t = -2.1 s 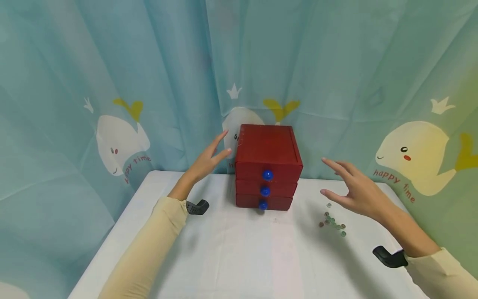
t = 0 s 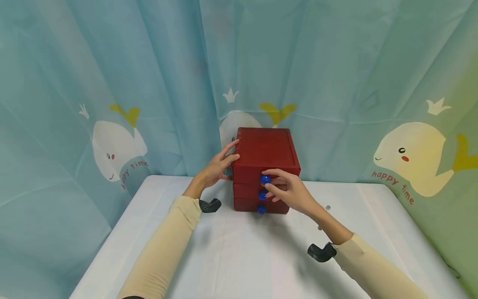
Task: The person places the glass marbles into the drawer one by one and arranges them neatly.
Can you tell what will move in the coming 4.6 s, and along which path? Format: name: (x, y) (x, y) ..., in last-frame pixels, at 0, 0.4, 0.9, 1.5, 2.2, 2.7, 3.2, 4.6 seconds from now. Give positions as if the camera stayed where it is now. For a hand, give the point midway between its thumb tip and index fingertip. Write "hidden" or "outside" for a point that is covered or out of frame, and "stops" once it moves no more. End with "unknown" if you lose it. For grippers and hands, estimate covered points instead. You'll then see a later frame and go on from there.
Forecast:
red drawer with blue knob: (265, 174) (265, 175) (265, 175) (266, 183) (267, 191) (267, 198) stops
right hand: (264, 182) (265, 181) (264, 182) (265, 196) (267, 215) (266, 229) (266, 235) (307, 234)

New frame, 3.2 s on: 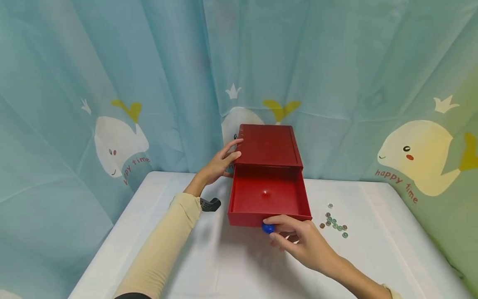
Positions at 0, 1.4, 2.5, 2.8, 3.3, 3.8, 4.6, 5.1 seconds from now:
right hand: (269, 233) (309, 233) (342, 212) (345, 212) (347, 217) (348, 225) (345, 229) (345, 229)

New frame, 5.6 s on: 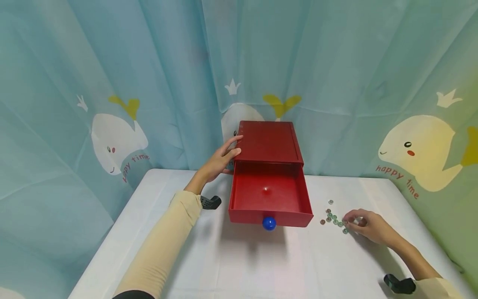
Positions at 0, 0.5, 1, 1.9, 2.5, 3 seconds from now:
reddish-brown glass marble: (345, 223) (346, 223) (349, 220) (359, 189) (365, 165) (354, 154)
right hand: (346, 226) (347, 226) (351, 222) (361, 193) (369, 170) (359, 157)

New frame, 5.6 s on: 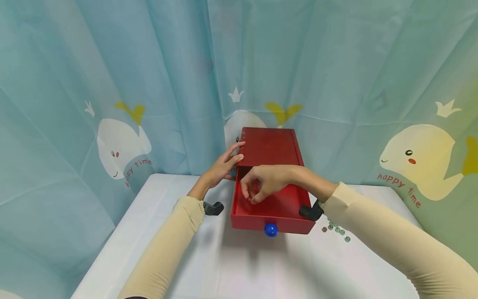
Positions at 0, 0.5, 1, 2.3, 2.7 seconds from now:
right hand: (250, 203) (250, 203) (250, 203) (272, 190) (286, 185)

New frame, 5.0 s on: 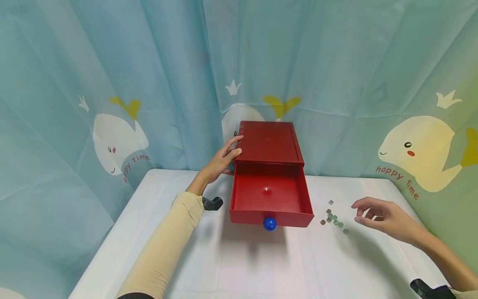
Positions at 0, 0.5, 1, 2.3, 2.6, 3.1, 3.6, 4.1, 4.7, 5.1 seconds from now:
green glass marble: (346, 231) (346, 231) (346, 231) (346, 231) (346, 230) (347, 231) (347, 231) (347, 230) (353, 223) (353, 217)
right hand: (356, 216) (351, 221) (348, 225) (348, 233) (348, 233) (348, 233) (348, 233) (349, 232) (355, 225) (355, 219)

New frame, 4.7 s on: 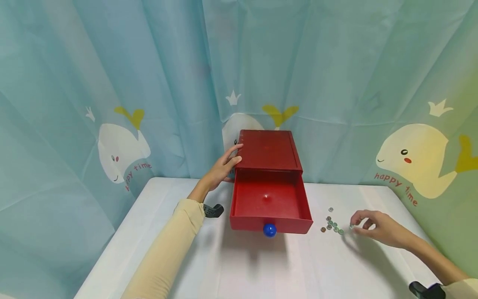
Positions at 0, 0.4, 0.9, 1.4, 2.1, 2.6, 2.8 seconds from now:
green glass marble: (352, 228) (351, 221) (351, 214) (351, 196) (345, 173) (333, 164) (326, 160)
right hand: (354, 230) (354, 224) (354, 216) (355, 200) (349, 177) (337, 168) (330, 164)

